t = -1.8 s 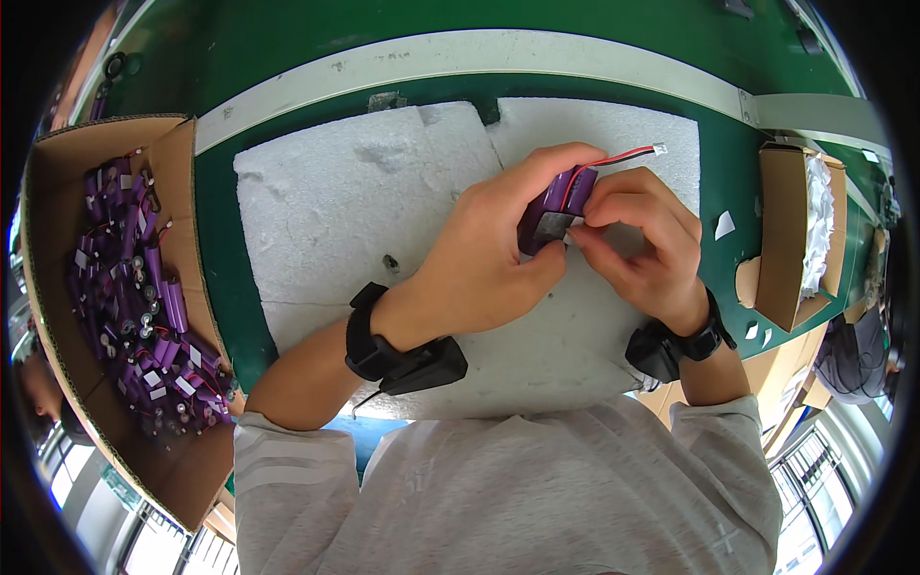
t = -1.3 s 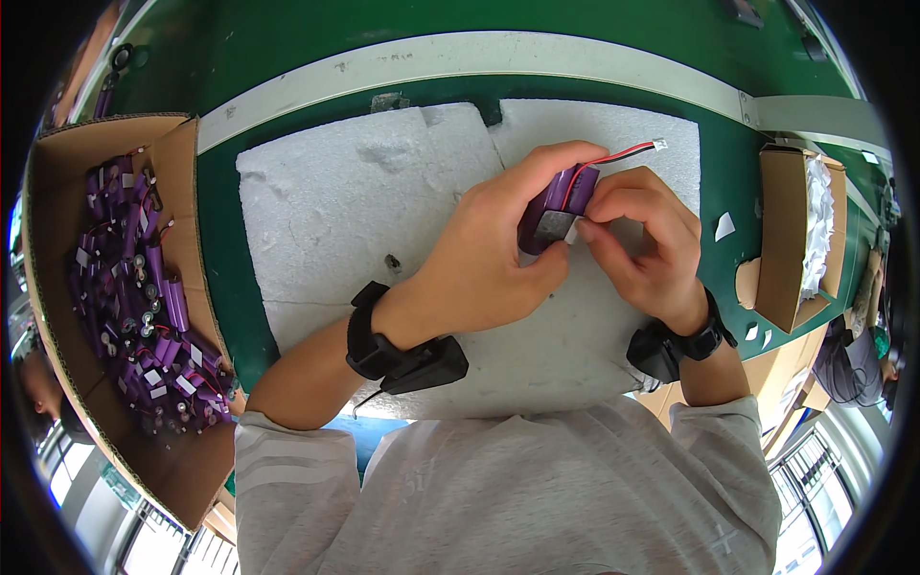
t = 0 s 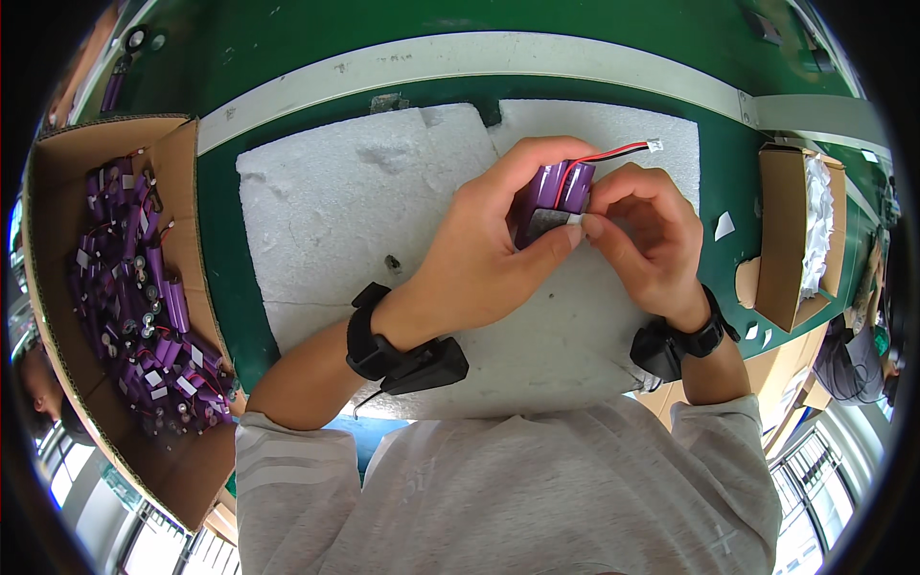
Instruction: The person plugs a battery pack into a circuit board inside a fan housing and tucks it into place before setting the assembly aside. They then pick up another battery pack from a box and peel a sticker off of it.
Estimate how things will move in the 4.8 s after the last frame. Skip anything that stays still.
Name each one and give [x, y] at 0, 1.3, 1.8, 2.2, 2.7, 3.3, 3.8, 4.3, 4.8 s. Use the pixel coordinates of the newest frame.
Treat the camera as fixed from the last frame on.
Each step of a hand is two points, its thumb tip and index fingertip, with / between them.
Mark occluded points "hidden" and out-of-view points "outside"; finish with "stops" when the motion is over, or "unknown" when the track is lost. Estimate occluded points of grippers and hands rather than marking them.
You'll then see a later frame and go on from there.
purple battery pack: hidden [560, 218] [562, 220] [556, 221] [556, 193] [536, 150] [533, 161] [527, 151] [464, 109]
black handheld fan housing: hidden hidden hidden hidden hidden hidden hidden outside [479, 8]
white sticker backing: hidden [576, 233] [575, 234] [571, 234] [571, 210] [785, 178] hidden hidden hidden

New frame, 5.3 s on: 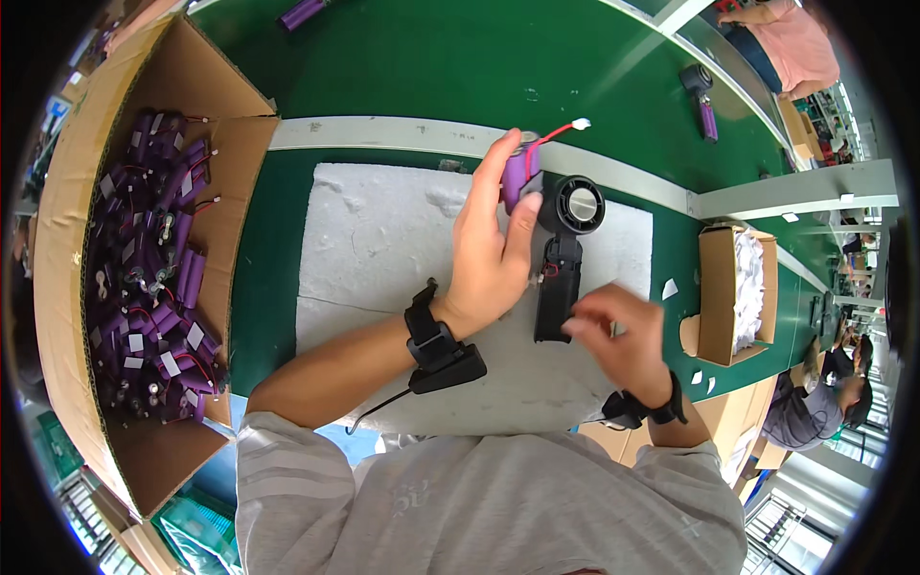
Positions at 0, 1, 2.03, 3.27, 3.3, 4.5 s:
purple battery pack: [520, 175] [579, 313] [580, 312] [591, 303] [590, 304] [591, 317]
small green circuit board: [546, 273] [528, 289] stops
left hand: [540, 204]/[517, 146] [531, 300]/[540, 280] [515, 292]/[543, 279] [517, 303]/[534, 287] [518, 304]/[535, 288] [522, 310]/[539, 280]
right hand: [569, 338]/[580, 315] [552, 294]/[566, 287] [559, 301]/[562, 288] [582, 294]/[580, 280] [577, 296]/[578, 282] [550, 311]/[547, 298]

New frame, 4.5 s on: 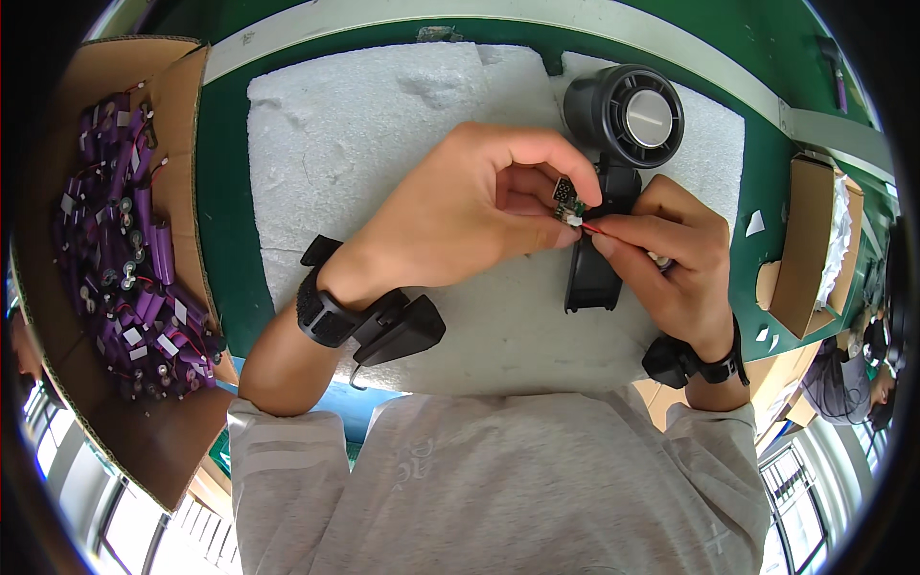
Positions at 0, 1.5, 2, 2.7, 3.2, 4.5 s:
purple battery pack: [661, 259] [669, 246] [658, 260] [668, 243] [669, 237] [677, 241]
small green circuit board: [569, 203] [596, 200] [597, 203] [610, 190] stops
left hand: [562, 240]/[589, 199] [565, 227]/[598, 197] [564, 224]/[612, 195] [563, 205]/[616, 163] [565, 202]/[602, 178] [581, 222]/[607, 169]
right hand: [603, 240]/[600, 223] [621, 238]/[617, 231] [620, 231]/[622, 224] [605, 212]/[633, 174] [609, 208]/[632, 157] [619, 203]/[635, 178]

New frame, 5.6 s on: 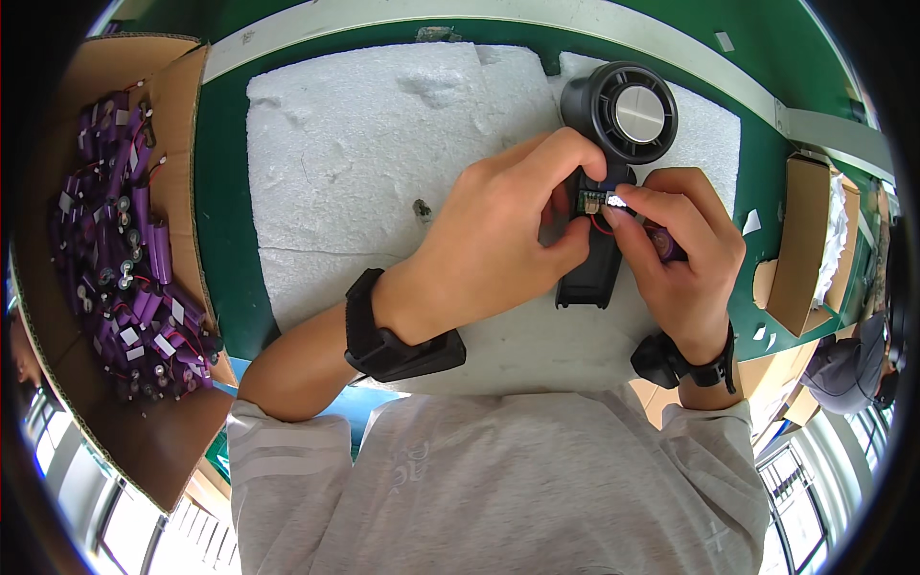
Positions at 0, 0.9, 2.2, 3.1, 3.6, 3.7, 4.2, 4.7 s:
purple battery pack: [666, 244] [662, 268] [643, 284] [588, 260] [586, 253] [586, 252] stops
black handheld fan housing: [611, 177] [602, 183] [580, 147] stops
small green circuit board: [602, 200] [607, 220] [593, 177] [601, 176] [601, 178] [602, 177] [599, 175] [583, 183]
left hand: [576, 223]/[598, 174] [555, 208]/[611, 196] [555, 197]/[592, 157] [539, 196]/[599, 162] [539, 196]/[595, 164] [541, 195]/[594, 163] [538, 193]/[588, 162] [538, 202]/[585, 162]
right hand: [615, 212]/[624, 194] [617, 265]/[626, 229] [663, 375]/[623, 216] [599, 302]/[591, 221] [604, 296]/[589, 233] [602, 296]/[589, 234] [600, 295]/[596, 246] [584, 287]/[611, 264]

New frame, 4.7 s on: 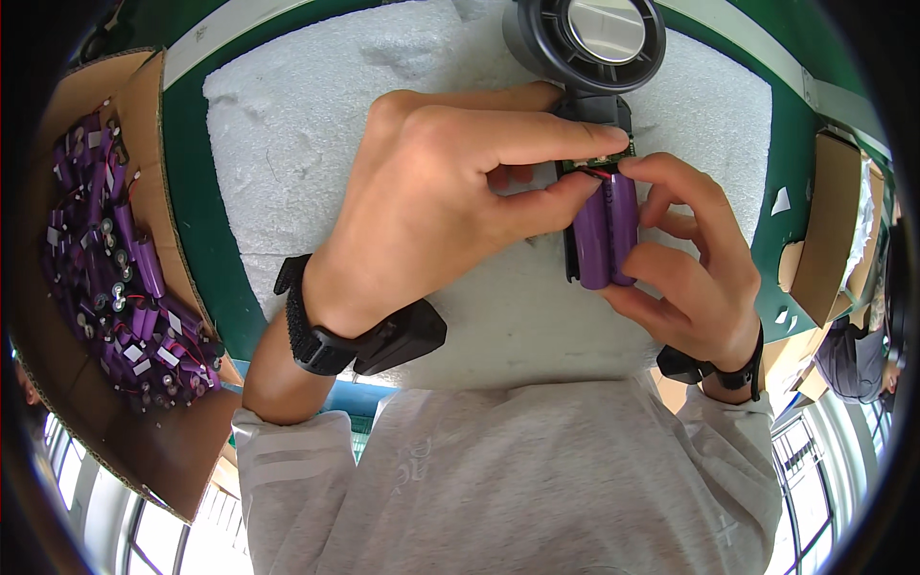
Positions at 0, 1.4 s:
purple battery pack: [605, 230] [610, 256]
black handheld fan housing: [595, 115] [611, 136]
small green circuit board: [598, 160] [603, 182]
left hand: [545, 181]/[600, 134] [591, 223]/[625, 160]
right hand: [600, 275]/[632, 255] [608, 210]/[622, 195]

